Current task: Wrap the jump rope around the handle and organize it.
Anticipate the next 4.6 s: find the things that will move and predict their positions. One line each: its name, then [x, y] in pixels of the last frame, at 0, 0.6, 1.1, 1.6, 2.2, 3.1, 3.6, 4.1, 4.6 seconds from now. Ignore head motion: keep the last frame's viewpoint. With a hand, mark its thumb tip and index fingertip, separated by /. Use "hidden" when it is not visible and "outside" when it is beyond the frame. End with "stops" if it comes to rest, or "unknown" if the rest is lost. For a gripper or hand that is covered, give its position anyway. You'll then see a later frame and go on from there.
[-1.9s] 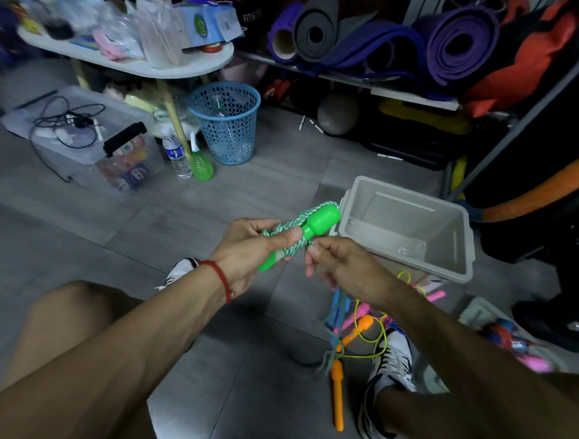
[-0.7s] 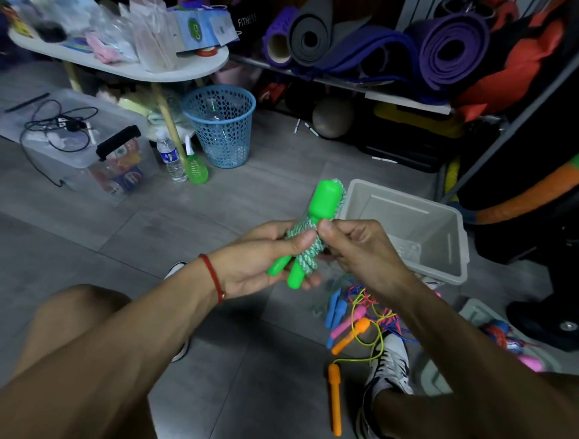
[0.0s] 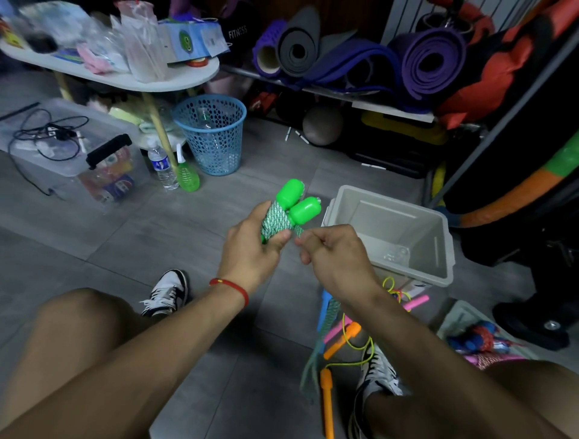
green-handled jump rope: [285, 214] [302, 219] [285, 204] [285, 206] [292, 204] [285, 192] [298, 195] [282, 199] [291, 219]
left hand: [288, 230]/[280, 205] [293, 225]/[293, 204] [287, 213]/[285, 215] [284, 223]/[277, 198] [287, 211]/[300, 216] [285, 210]/[270, 180] [281, 205]/[281, 186] [278, 206]/[285, 208] [288, 233]/[280, 206]
right hand: [306, 235]/[303, 258] [293, 209]/[297, 236] [291, 218]/[289, 237] [292, 223]/[292, 245] [289, 212]/[287, 227] [290, 205]/[301, 234] [286, 202]/[295, 223] [285, 215]/[298, 239] [303, 228]/[300, 251]

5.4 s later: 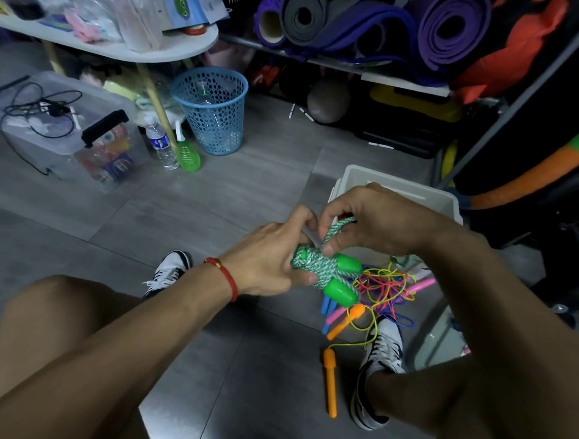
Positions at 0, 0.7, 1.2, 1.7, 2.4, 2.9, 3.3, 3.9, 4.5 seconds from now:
green-handled jump rope: [322, 269] [327, 295] [326, 283] [284, 217] [309, 177] [304, 180] [300, 200] [287, 201] [273, 192]
left hand: [320, 278]/[315, 233] [310, 310]/[325, 248] [313, 300]/[333, 251] [279, 212]/[284, 224] [305, 192]/[302, 183] [289, 183]/[293, 186] [300, 208]/[315, 209] [298, 209]/[299, 209] [300, 191]/[293, 194]
right hand: [318, 254]/[320, 239] [327, 253]/[321, 249] [329, 249]/[338, 262] [297, 244]/[296, 264] [303, 180]/[310, 224] [313, 191]/[323, 228] [312, 204]/[313, 230] [309, 214]/[317, 221] [296, 212]/[292, 201]

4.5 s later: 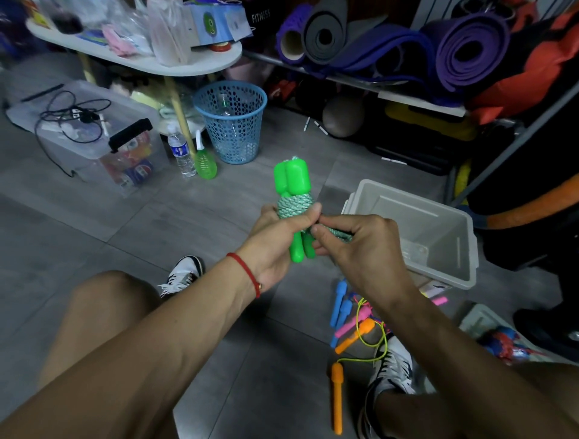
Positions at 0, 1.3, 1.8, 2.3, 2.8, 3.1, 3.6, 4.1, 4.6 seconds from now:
green-handled jump rope: [295, 205] [307, 213] [315, 203] [323, 203] [320, 193] [321, 198] [314, 200] [311, 203] [305, 203]
left hand: [322, 205]/[313, 207] [318, 215]/[314, 213] [314, 222]/[319, 189] [316, 221]/[319, 195] [313, 205]/[316, 189] [314, 208]/[298, 184] [306, 202]/[302, 189] [306, 203]/[303, 193] [301, 204]/[297, 198]
right hand: [317, 226]/[313, 215] [320, 236]/[315, 227] [333, 235]/[328, 214] [323, 224]/[340, 224] [343, 202]/[348, 197] [337, 201]/[339, 191] [329, 204]/[323, 194] [325, 202]/[324, 192] [311, 214]/[312, 203]

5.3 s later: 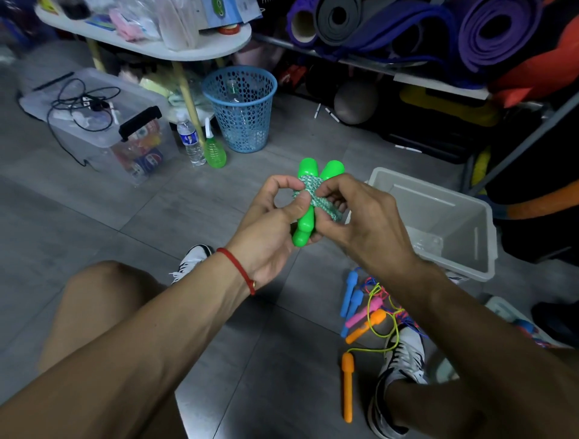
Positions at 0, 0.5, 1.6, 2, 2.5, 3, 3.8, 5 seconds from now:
green-handled jump rope: [313, 195] [324, 193] [320, 195] [322, 194] [320, 191] [311, 190] [298, 184] [318, 186]
left hand: [310, 196]/[306, 186] [314, 210]/[315, 194] [313, 203]/[318, 187] [317, 205]/[312, 197] [313, 201]/[315, 199] [304, 192]/[287, 182] [314, 198]/[308, 190] [319, 189]/[316, 190]
right hand: [318, 211]/[321, 192] [322, 208]/[326, 189] [327, 197]/[328, 176] [326, 196]/[328, 190] [321, 202]/[318, 191] [320, 201]/[311, 187] [323, 204]/[333, 200] [323, 210]/[340, 232]

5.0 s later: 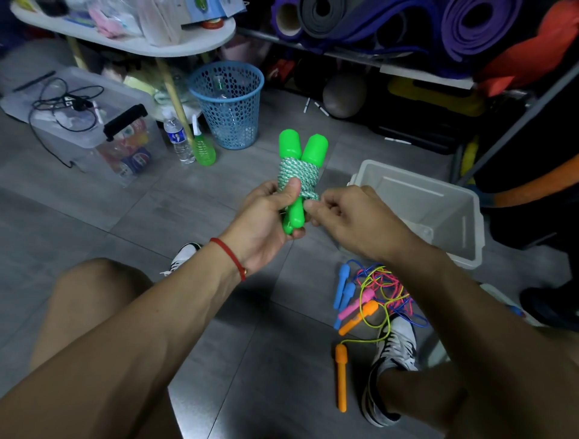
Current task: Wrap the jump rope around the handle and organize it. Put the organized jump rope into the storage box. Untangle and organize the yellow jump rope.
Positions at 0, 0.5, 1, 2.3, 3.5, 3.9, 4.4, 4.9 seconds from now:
green-handled jump rope: [299, 177] [302, 168] [319, 169] [566, 298] [514, 369] stops
yellow jump rope with orange handles: [362, 329] [362, 329] [362, 329] [362, 329] [362, 329] [362, 329] [353, 302] [343, 272]
left hand: [302, 182]/[300, 183] [310, 179]/[306, 175] [320, 175]/[323, 178] [572, 298]/[561, 291] [451, 284]/[439, 276] [363, 270]/[375, 257] [326, 280]/[336, 270] [323, 268]/[330, 263]
right hand: [306, 202]/[324, 224] [310, 197]/[317, 223] [326, 188]/[333, 209] [576, 301]/[550, 297] [505, 310]/[496, 307] [406, 288]/[401, 286] unknown

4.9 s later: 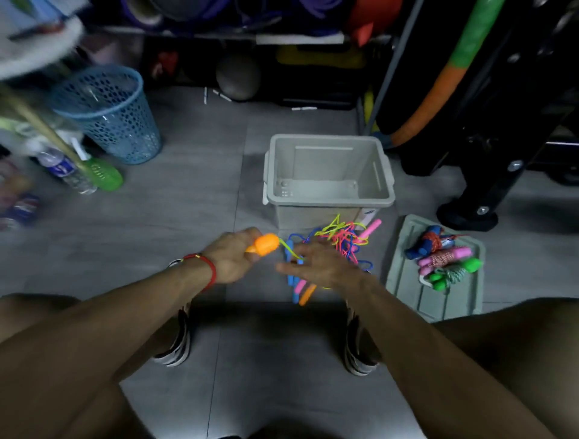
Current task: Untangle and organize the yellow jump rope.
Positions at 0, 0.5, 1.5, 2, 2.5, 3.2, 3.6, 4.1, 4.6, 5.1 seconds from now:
yellow jump rope with orange handles: [285, 249] [268, 193] [249, 202] [241, 203] [247, 193] [260, 216] [244, 169] [269, 218] [284, 209] [270, 185]
tangled pink and blue jump ropes: [337, 244] [328, 259] [320, 260] [325, 257] [321, 260] [268, 280] [313, 257] [343, 235] [283, 270] [350, 220]
left hand: [251, 253]/[257, 246] [208, 258]/[193, 246] [244, 214]/[241, 193] [156, 224]/[147, 217] [171, 166]/[180, 182] [250, 205]/[246, 215] [160, 171]/[165, 186] [190, 231]/[184, 224] [274, 202]/[268, 217] [212, 187]/[206, 198]
right hand: [280, 264]/[296, 269] [282, 174]/[290, 183] [240, 199]/[263, 195] [285, 185]/[286, 194] [295, 227]/[299, 226] [249, 205]/[264, 214] [300, 170]/[300, 180] [325, 192]/[329, 196] [285, 217]/[297, 216] [326, 187]/[328, 195]

